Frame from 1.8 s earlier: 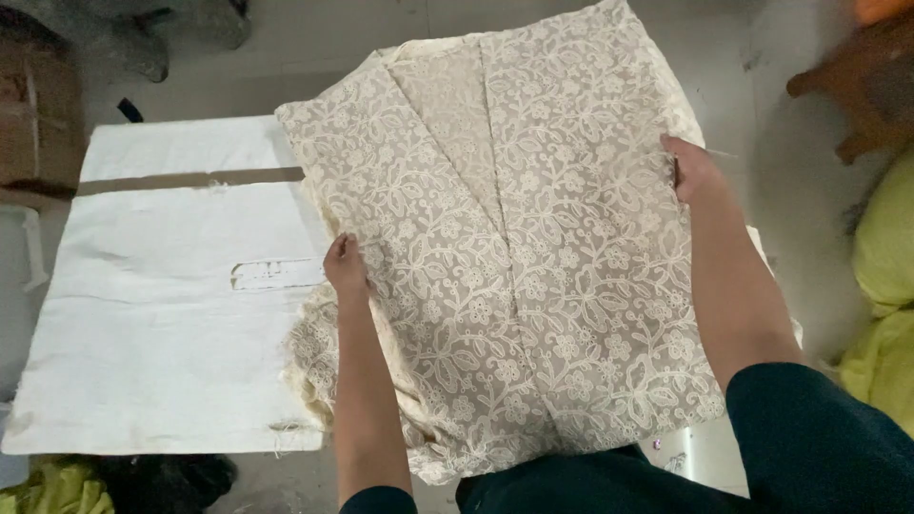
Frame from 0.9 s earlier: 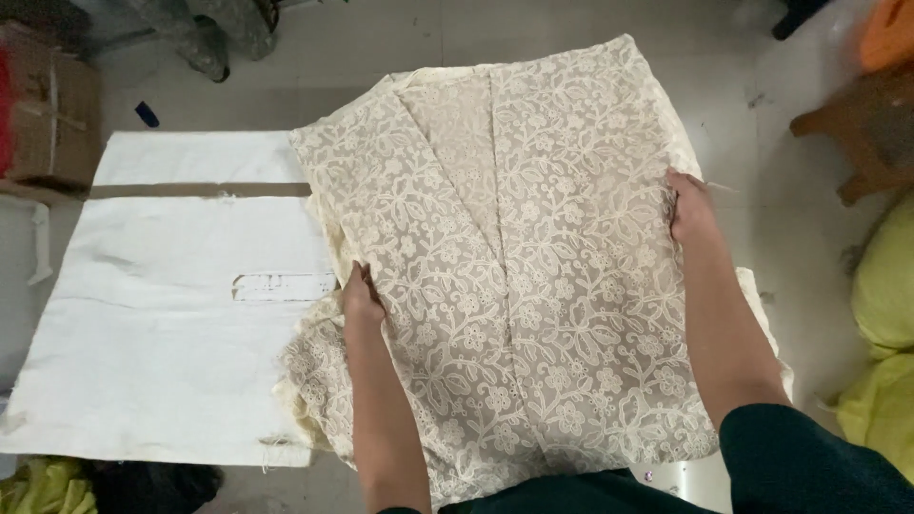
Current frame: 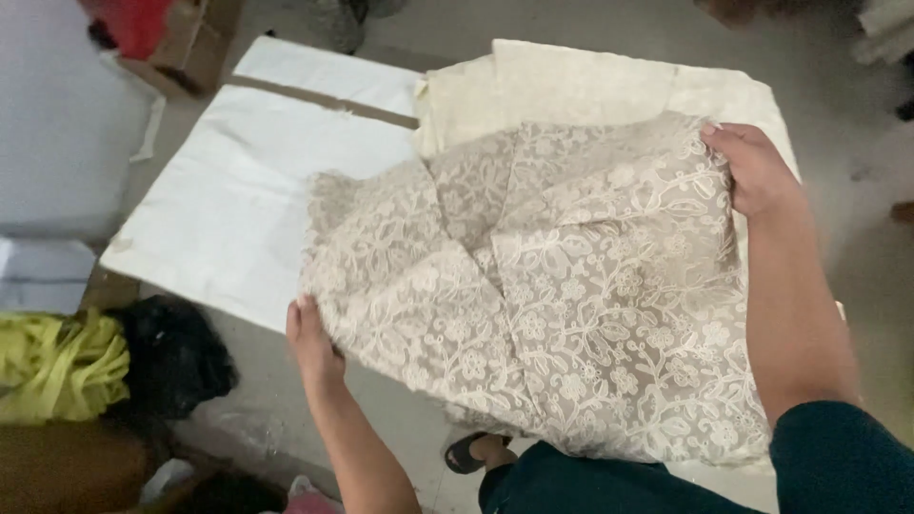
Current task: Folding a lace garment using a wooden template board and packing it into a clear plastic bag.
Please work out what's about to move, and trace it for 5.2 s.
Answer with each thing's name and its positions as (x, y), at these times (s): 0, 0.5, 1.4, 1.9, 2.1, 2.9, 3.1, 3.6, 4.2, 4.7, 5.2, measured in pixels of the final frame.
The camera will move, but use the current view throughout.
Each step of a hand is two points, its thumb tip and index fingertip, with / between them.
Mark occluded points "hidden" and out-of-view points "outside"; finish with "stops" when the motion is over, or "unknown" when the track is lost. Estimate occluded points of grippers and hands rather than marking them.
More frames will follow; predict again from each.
cream floral lace garment: (536, 286) outside outside outside outside outside outside outside outside outside outside
left hand: (305, 295)/(292, 302) outside outside unknown
right hand: (703, 129)/(694, 145) (197, 499)/(207, 483) outside unknown

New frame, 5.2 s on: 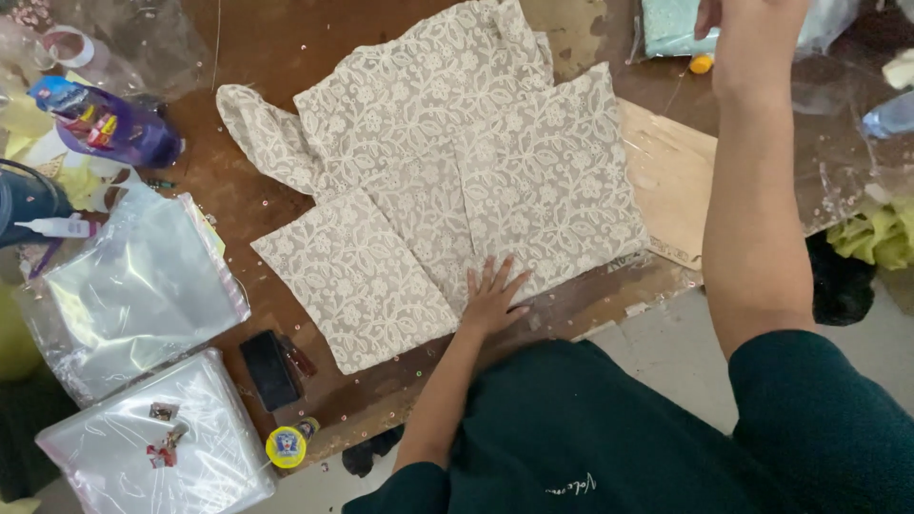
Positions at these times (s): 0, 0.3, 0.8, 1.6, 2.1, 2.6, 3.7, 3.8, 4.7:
thin white loose thread: (560, 131) (485, 199) (384, 298) (490, 214) (382, 258) (449, 191) (477, 232) (488, 235) hidden
left hand: (530, 306)/(528, 270) (570, 296)/(553, 238) (386, 292)/(390, 266) (328, 275)/(338, 279) (295, 201)/(314, 206) (322, 208)/(333, 210) (415, 233)/(424, 242) (458, 247)/(459, 250) (458, 261)/(454, 247)
right hand: outside/(706, 0) (493, 187)/(489, 190) (394, 307)/(392, 311) (651, 136)/(648, 140) (447, 283)/(419, 282) (562, 164)/(558, 171) (529, 231)/(524, 241) (529, 215)/(524, 229) (727, 155)/(779, 142)

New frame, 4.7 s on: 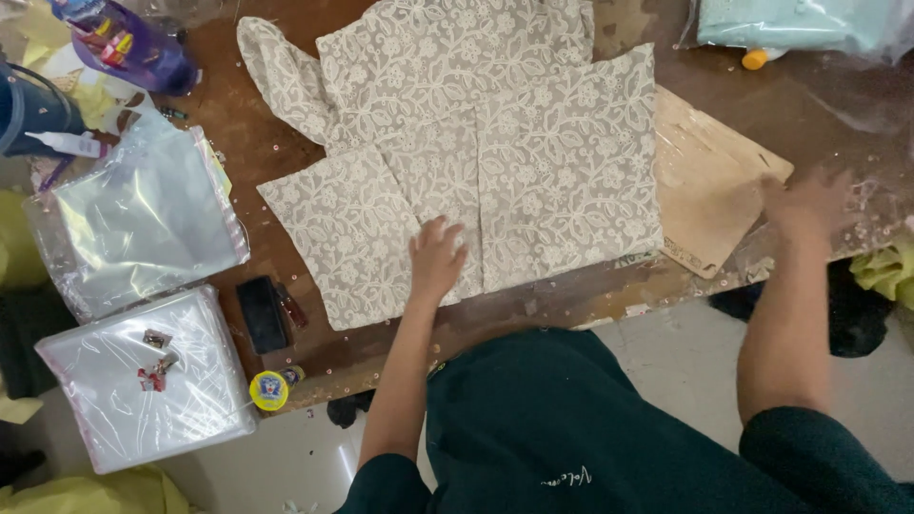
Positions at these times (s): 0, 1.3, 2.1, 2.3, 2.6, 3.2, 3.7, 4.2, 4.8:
cream floral lace garment: (464, 157) (464, 157) (464, 157) (464, 157) (457, 146) (465, 150) (494, 142) (491, 139) (527, 137)
wooden template board: (711, 174) (725, 75) (407, 14) (420, 30) stops
left hand: (467, 244)/(465, 228) (481, 250)/(477, 226) (392, 103)/(374, 92) (367, 148)/(353, 132) (337, 299)/(312, 295) (348, 301)/(337, 287) (460, 266)/(466, 244) (452, 277)/(443, 273) (519, 286)/(528, 261)
right hand: (769, 171)/(827, 165) (782, 69)/(779, 75) (455, 86)/(453, 58) (438, 169)/(431, 137) (391, 222)/(385, 197) (301, 295)/(309, 269) (463, 214)/(475, 189) (288, 155)/(297, 142) (460, 137)/(470, 114)

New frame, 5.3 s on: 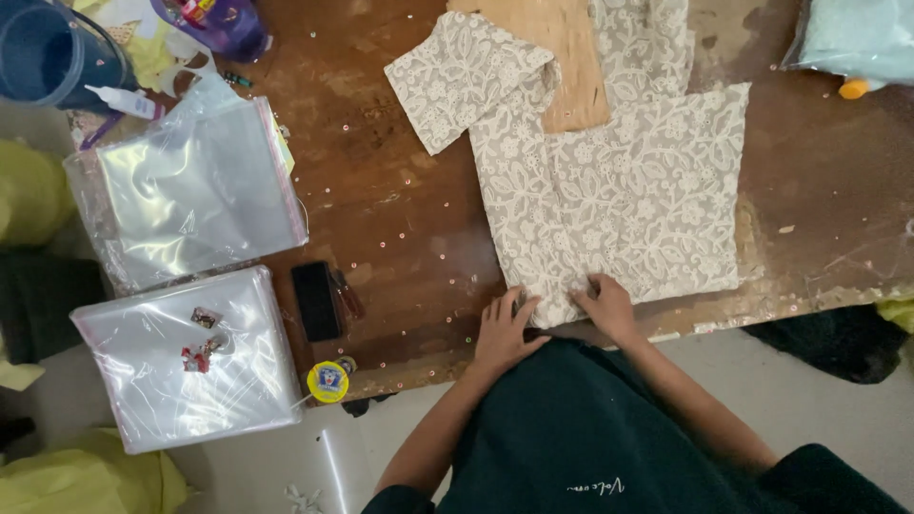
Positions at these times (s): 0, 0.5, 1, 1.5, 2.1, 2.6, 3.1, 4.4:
cream floral lace garment: (600, 171) (600, 172) (591, 160) (605, 155) (600, 175) (590, 180) (573, 164) (550, 164)
left hand: (547, 339)/(540, 298) (540, 325)/(547, 303) (542, 309)/(546, 292) (540, 306)/(551, 291) (542, 314)/(551, 301) (550, 273)/(552, 263) (617, 252)/(620, 245) (621, 271)/(611, 283)
right hand: (570, 294)/(590, 281) (605, 281)/(608, 278) (453, 165)/(445, 147) (699, 132)/(748, 98) (601, 255)/(601, 242) (670, 239)/(678, 219) (665, 131)/(668, 132) (615, 54)/(614, 37)

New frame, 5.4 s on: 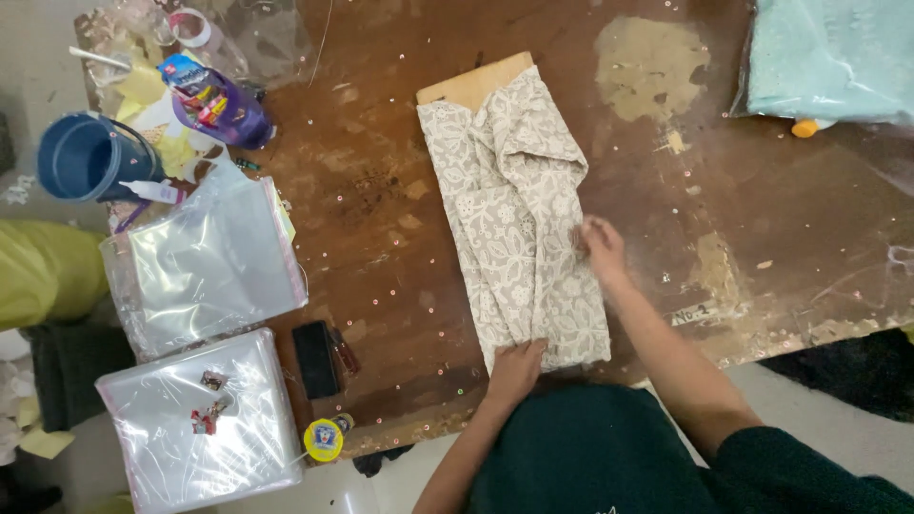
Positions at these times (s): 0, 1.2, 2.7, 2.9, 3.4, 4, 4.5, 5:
cream floral lace garment: (517, 228) (508, 220) (512, 200) (507, 204) (507, 228) (505, 194) (480, 150) (474, 153)
wooden template board: (474, 83) (474, 83) (474, 83) (474, 83) (474, 83) (474, 83) (474, 83) (431, 77)
left hand: (538, 358)/(548, 344) (396, 284)/(392, 295) (597, 172)/(606, 144) (551, 180)/(549, 153) (452, 276)/(468, 245) (462, 249)/(474, 226) (425, 182)/(428, 197) (423, 163)/(410, 165)
right hand: (581, 229)/(580, 220) (570, 204)/(574, 186) (518, 209)/(533, 185) (513, 230)/(522, 203) (580, 225)/(568, 198) (563, 211)/(545, 206) (546, 150)/(552, 164) (507, 140)/(525, 138)

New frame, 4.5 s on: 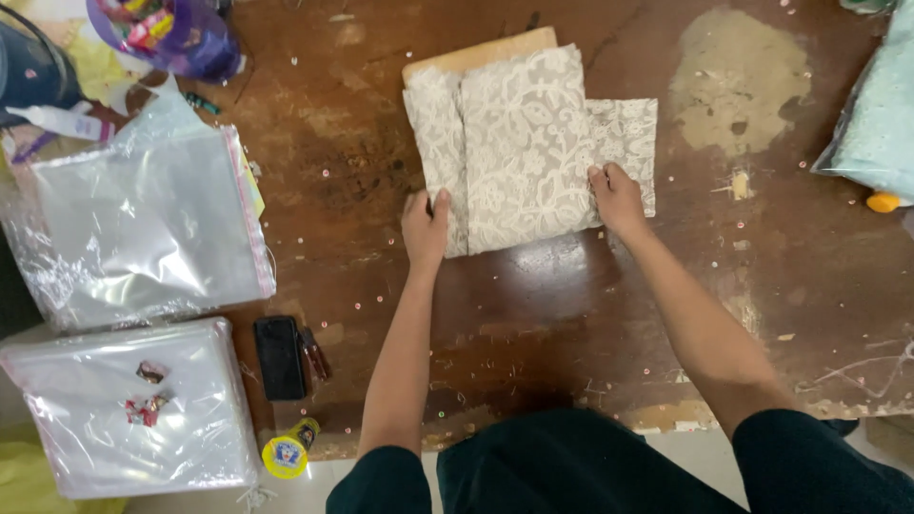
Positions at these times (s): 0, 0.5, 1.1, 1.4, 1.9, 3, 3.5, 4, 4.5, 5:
cream floral lace garment: (514, 157) (511, 169) (522, 315) (516, 315) (518, 300) (529, 315) (536, 337) (549, 367) (510, 366) (514, 352)
wooden template board: (478, 54) (483, 63) (564, 394) (553, 396) (556, 380) (742, 309) (757, 281) stops
left hand: (442, 193)/(440, 207) (446, 176)/(426, 167) (465, 364)/(452, 350) (482, 380)/(456, 366) (471, 373)/(458, 362) (491, 317)/(458, 289) (498, 364)/(465, 346) (537, 407)/(524, 363) (277, 275)/(269, 272) (237, 273)/(236, 272)
right hand: (592, 171)/(594, 187) (558, 166)/(577, 159) (550, 320)/(541, 277) (592, 323)/(598, 300) (610, 325)/(611, 324) (789, 363)/(800, 372) (560, 292)/(577, 271) (533, 384)/(573, 340) (486, 366)/(541, 334) (493, 357)/(541, 324)

